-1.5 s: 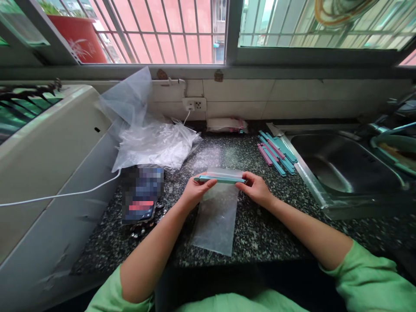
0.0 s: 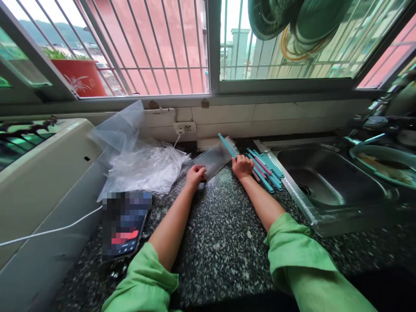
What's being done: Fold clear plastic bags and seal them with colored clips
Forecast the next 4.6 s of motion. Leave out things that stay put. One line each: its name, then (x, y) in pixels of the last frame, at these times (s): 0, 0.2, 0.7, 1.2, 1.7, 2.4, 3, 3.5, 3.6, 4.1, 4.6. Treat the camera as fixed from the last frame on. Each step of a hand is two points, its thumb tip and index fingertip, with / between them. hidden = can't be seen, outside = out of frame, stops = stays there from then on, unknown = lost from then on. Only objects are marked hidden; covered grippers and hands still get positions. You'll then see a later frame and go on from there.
clear plastic bag with teal clip: (215, 158) (214, 149) (215, 142) (212, 143) stops
crinkled clear plastic bag: hidden hidden hidden hidden hidden (173, 177) (225, 204) (238, 218) (238, 218) (239, 220) (236, 219)
left hand: (205, 168)/(203, 168) (208, 162)/(206, 163) (206, 153)/(207, 150) (208, 159)/(210, 158) (205, 177)/(208, 175) (175, 194)/(176, 189) (212, 212)/(218, 207) (210, 215)/(207, 219) (211, 213)/(209, 216) (216, 230)/(219, 211) (204, 191)/(200, 184)
right hand: (233, 158)/(236, 160) (232, 153)/(235, 156) (226, 148)/(230, 151) (227, 145)/(231, 150) (206, 164)/(209, 166) (188, 181)/(188, 182) (239, 225)/(237, 227) (277, 211)/(265, 209) (272, 198)/(263, 195) (243, 181)/(243, 183) (237, 171)/(237, 170)

